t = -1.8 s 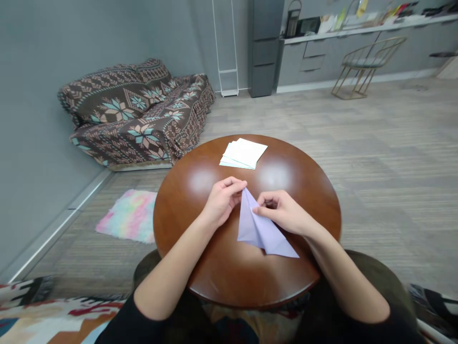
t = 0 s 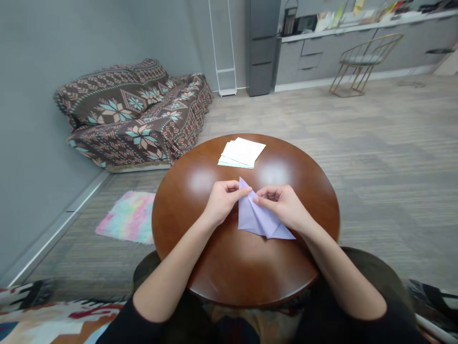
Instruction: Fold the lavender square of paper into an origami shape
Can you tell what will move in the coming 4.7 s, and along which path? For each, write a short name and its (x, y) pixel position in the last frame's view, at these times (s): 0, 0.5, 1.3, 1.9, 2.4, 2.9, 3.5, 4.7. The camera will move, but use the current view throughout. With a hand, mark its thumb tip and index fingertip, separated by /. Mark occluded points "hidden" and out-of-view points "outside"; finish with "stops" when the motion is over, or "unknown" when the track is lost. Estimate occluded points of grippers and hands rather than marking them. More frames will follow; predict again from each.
lavender paper square: (258, 217) (263, 225) (260, 219) (259, 216) (259, 223) (258, 226) (264, 222) (260, 224)
left hand: (252, 190)/(249, 194) (256, 192)/(247, 199) (253, 188)/(244, 196) (255, 195)/(250, 196) (250, 190)/(237, 196) (237, 179)/(234, 183) (257, 199)/(254, 200) (253, 195)/(244, 198)
right hand: (254, 200)/(254, 203) (252, 202)/(256, 206) (254, 210)/(259, 212) (252, 205)/(260, 208) (252, 213)/(262, 215) (251, 215)/(261, 217) (254, 205)/(258, 207) (253, 212)/(258, 212)

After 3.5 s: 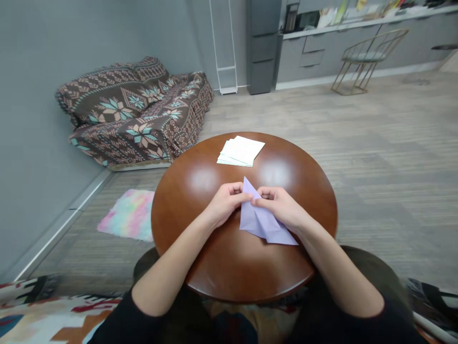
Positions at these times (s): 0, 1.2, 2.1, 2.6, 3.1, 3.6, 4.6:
lavender paper square: (260, 220) (257, 222) (260, 224) (261, 220) (258, 218) (247, 193) (259, 193)
left hand: (254, 197)/(251, 197) (250, 193)/(241, 196) (258, 197)/(252, 199) (255, 194)/(252, 196) (252, 191)/(249, 195) (241, 178)/(240, 177) (253, 196)/(256, 193)
right hand: (251, 202)/(256, 205) (250, 210)/(255, 210) (252, 203)/(257, 206) (252, 207)/(255, 208) (251, 209)/(253, 210) (260, 194)/(264, 196) (276, 175)/(280, 178)

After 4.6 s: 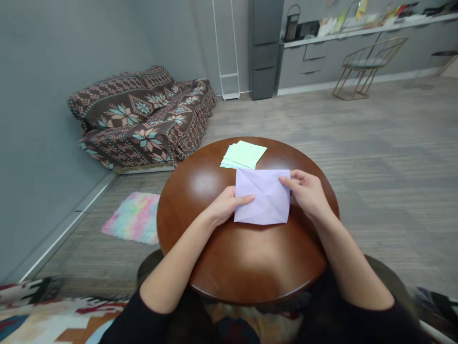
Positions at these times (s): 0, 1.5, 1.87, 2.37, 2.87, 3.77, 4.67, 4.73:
lavender paper square: (262, 196) (261, 183) (260, 181) (271, 190) (265, 185) (256, 175) (254, 183) (254, 184)
left hand: (256, 199)/(259, 195) (247, 186)/(241, 179) (241, 183)/(241, 179) (248, 195)/(254, 190) (251, 191)/(255, 168) (238, 178)/(233, 176) (245, 186)/(240, 182) (244, 186)/(239, 182)
right hand: (278, 178)/(282, 181) (278, 181)/(284, 171) (281, 179)/(284, 177) (288, 175)/(290, 172) unknown

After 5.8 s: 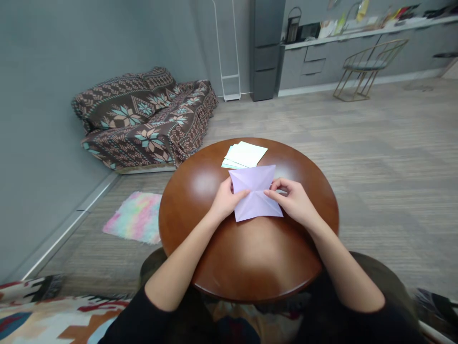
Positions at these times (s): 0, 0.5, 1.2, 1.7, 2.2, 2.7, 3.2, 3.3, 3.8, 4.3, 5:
lavender paper square: (255, 192) (257, 194) (255, 188) (250, 189) (256, 190) (258, 197) (260, 186) (254, 182) (256, 190) (253, 192) (263, 195)
left hand: (252, 191)/(246, 179) (249, 185)/(253, 179) (261, 199)/(260, 187) (250, 187)/(251, 187) (249, 189)/(253, 181) (252, 191)/(251, 186) (257, 196)/(257, 179) (255, 191)/(255, 181) (243, 182)/(242, 180) (238, 187)/(242, 178) (259, 199)/(258, 184)
right hand: (266, 191)/(274, 196) (268, 189)/(273, 186) (258, 192)/(259, 187) (259, 188)/(260, 186) (267, 191)/(264, 187) (270, 188)/(267, 186) (271, 182)/(273, 183) (269, 186)/(273, 185) (271, 185)/(277, 179) (266, 205)/(264, 181) (264, 199)/(272, 191)

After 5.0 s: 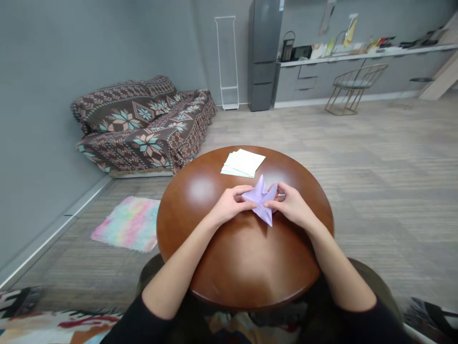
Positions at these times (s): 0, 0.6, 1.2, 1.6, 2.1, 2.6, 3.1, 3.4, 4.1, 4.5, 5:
lavender paper square: (262, 201) (256, 204) (257, 201) (255, 194) (249, 190) (247, 188) (249, 188) (252, 190) (247, 189) (258, 197) (257, 198)
left hand: (259, 204)/(257, 190) (255, 199)/(255, 198) (253, 195)/(254, 187) (254, 197)/(247, 175) (251, 193)/(239, 173) (245, 193)/(240, 178) (242, 187)/(242, 176) (241, 185)/(238, 176) (250, 201)/(244, 174) (254, 205)/(254, 206) (254, 203)/(259, 204)
right hand: (263, 204)/(271, 197) (259, 202)/(257, 199) (266, 193)/(266, 193) (262, 197)/(268, 189) (268, 193)/(275, 187) (266, 199)/(265, 197) (267, 195)/(269, 182) (271, 190)/(273, 187) (266, 191)/(267, 197) (267, 200)/(265, 199) (269, 202)/(264, 203)

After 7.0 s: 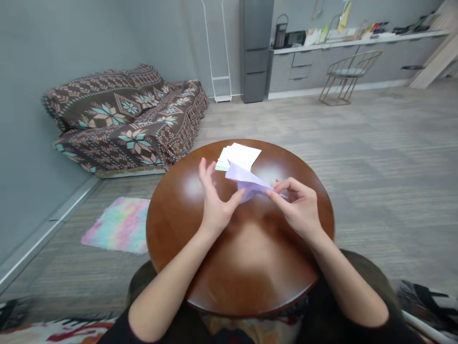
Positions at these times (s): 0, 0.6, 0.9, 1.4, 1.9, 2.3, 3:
lavender paper square: (248, 183) (250, 218) (254, 212) (248, 220) (249, 225) (248, 227) (251, 224)
right hand: (268, 193)/(275, 199) (266, 207)/(273, 206) (267, 198)/(273, 198) (262, 204)/(270, 203) (261, 208)/(270, 206) (262, 204)/(271, 198) (264, 200)/(270, 205)

